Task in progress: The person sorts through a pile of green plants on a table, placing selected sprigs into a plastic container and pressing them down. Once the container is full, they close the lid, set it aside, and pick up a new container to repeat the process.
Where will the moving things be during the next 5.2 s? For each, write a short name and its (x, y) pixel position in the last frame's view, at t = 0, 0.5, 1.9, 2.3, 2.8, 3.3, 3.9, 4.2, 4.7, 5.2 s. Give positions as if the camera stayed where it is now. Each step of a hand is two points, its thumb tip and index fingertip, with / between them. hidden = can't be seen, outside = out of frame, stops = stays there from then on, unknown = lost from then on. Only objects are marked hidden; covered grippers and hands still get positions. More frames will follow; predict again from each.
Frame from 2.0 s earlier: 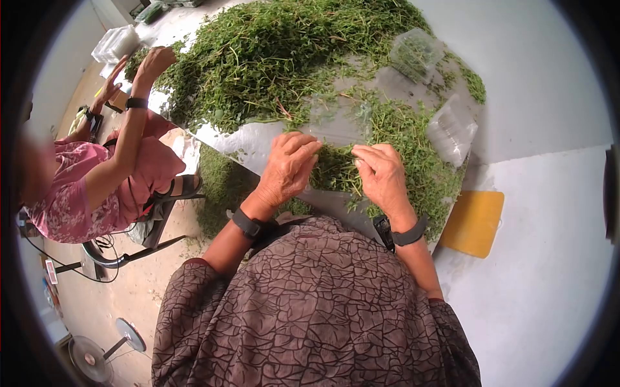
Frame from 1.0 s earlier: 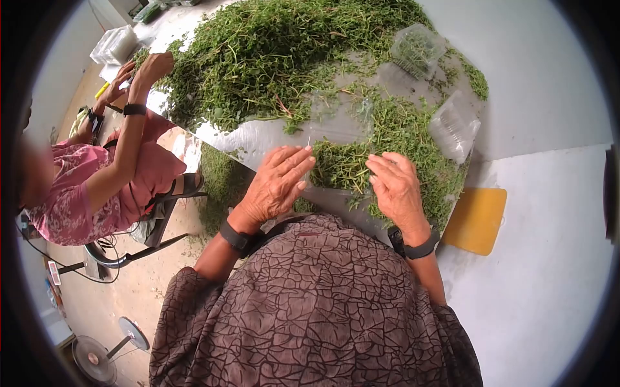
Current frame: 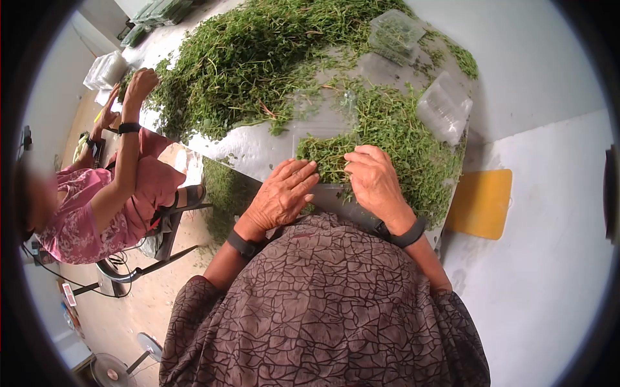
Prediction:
green leafy sprig: hidden hidden (405, 115) (412, 111) (367, 124) (323, 146) hidden hidden hidden hidden
left hand: (310, 197)/(317, 176) (299, 188)/(302, 166) (275, 147)/(277, 144) stops
right hand: (353, 174)/(349, 168) (355, 176)/(354, 179) (405, 124)/(410, 124) (412, 117)/(412, 118) (379, 113)/(376, 111) (391, 137)/(391, 126) (331, 137)/(336, 120) (317, 134)/(319, 122) (332, 134)/(327, 130) (337, 134)/(336, 124)

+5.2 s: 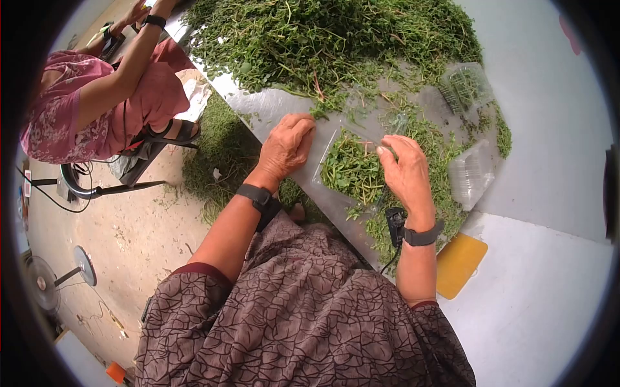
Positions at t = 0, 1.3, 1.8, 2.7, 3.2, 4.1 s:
right hand: (381, 152)/(384, 141) (417, 202)/(420, 190) (415, 225)/(416, 218) (441, 226)/(444, 222) (409, 190)/(413, 188) (382, 203)/(386, 192)

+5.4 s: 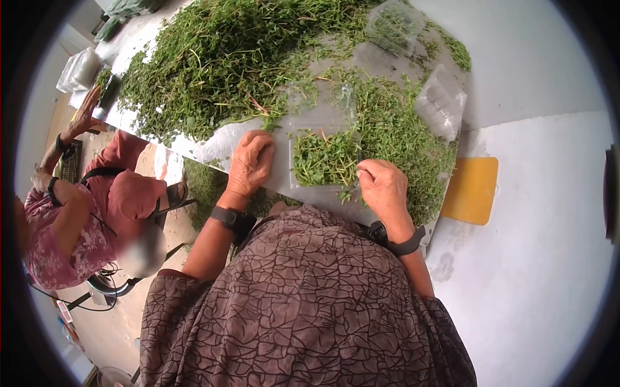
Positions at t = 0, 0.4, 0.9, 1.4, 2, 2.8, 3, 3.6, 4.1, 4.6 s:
clear clamshell container with greens: (325, 144) (325, 144) (325, 144) (325, 144) (325, 144) (325, 144) (324, 142) (305, 132) (323, 154) (328, 151)
left hand: (269, 148)/(270, 142) (269, 148)/(270, 143) (269, 149)/(271, 143) (270, 148)/(270, 143) (266, 142)/(268, 135) (284, 134)/(284, 130) (284, 126)/(283, 129) (277, 130)/(284, 118) (292, 192)/(292, 144) (305, 146)/(301, 111)
right hand: (362, 173)/(361, 169) (358, 177)/(359, 172) (344, 175)/(349, 153) (350, 148)/(355, 125) (348, 151)/(348, 133) (361, 165)/(363, 143) (369, 171)/(376, 155) (361, 151)/(361, 139) (354, 167)/(359, 142) (356, 191)/(362, 168)

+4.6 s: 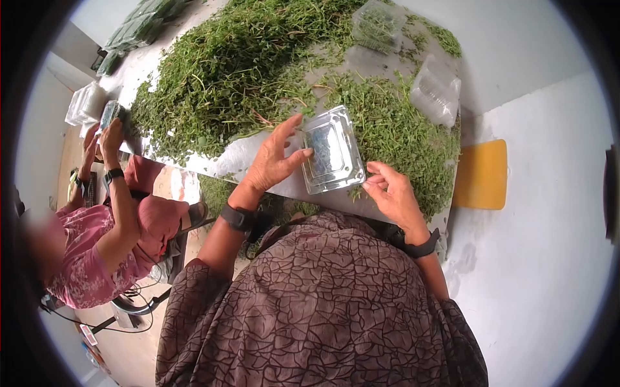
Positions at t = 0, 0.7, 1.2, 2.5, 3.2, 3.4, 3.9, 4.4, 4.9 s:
clear clamshell container with greens: (332, 152) (328, 170) (332, 170) (331, 169) (334, 167) (332, 167) (330, 163) (329, 163) (326, 178)
left hand: (310, 149)/(301, 119) (292, 172)/(291, 165) (295, 184)/(294, 172) (291, 184)/(292, 178) (294, 173)/(290, 176) (293, 174)/(290, 176) (290, 171)/(293, 159) (291, 171)/(294, 160) (298, 141)/(298, 143)
right hand: (363, 186)/(367, 164) (363, 167)/(364, 156) (363, 190)/(363, 189) (361, 201)/(354, 198) (366, 194)/(356, 183) (367, 175)/(359, 173) (365, 163)/(360, 165) (364, 148)/(359, 152) (360, 160)/(357, 165)

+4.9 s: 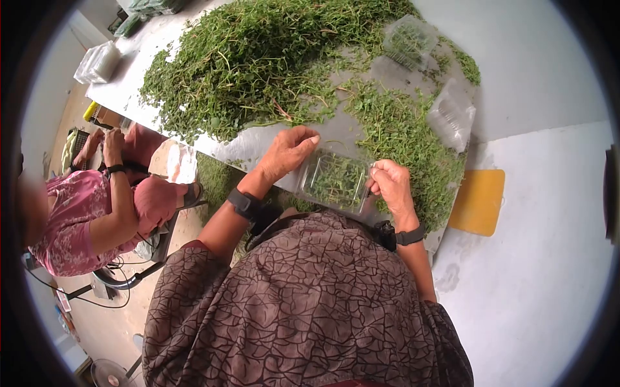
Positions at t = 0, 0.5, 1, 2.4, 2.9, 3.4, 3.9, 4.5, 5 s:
clear clamshell container with greens: (335, 181) (341, 192) (352, 202) (382, 209) (384, 211) (386, 215) (384, 214) (381, 202) (405, 111)
left hand: (317, 140)/(315, 142) (316, 161)/(313, 158) (310, 200)/(307, 189) (323, 202)/(332, 192) (325, 204)/(332, 197) (337, 202)/(341, 195) (345, 193)/(350, 186) (346, 172)/(351, 155) (306, 154)/(311, 144)
right hand: (372, 169)/(368, 174) (381, 185)/(382, 186) (394, 211)/(401, 209) (414, 225)/(418, 218) (415, 222)/(419, 217) (417, 219)/(422, 218) (416, 212)/(415, 203) (416, 194)/(409, 190) (436, 131)/(429, 128)

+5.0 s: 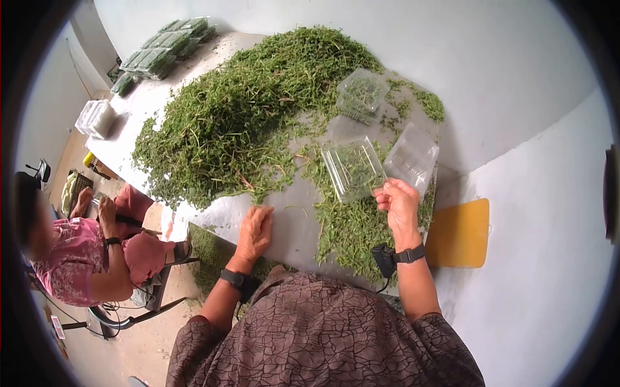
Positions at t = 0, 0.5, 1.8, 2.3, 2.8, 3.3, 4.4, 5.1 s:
clear clamshell container with greens: (354, 169) (355, 133) (352, 134) (352, 134) (352, 134) hidden hidden hidden
left hand: (268, 219)/(271, 210) (268, 220)/(270, 213) (267, 217)/(268, 211) (266, 219)/(268, 212) (267, 218)/(268, 212) (266, 221)/(268, 211) (266, 218)/(265, 210) (259, 317)/(263, 314)
right hand: (386, 183)/(381, 180) (367, 151)/(363, 151) (405, 185)/(405, 185) (407, 187)/(413, 178) (404, 256)/(416, 241) (403, 259)/(412, 244) (407, 258)/(414, 243) (408, 259)/(416, 245)

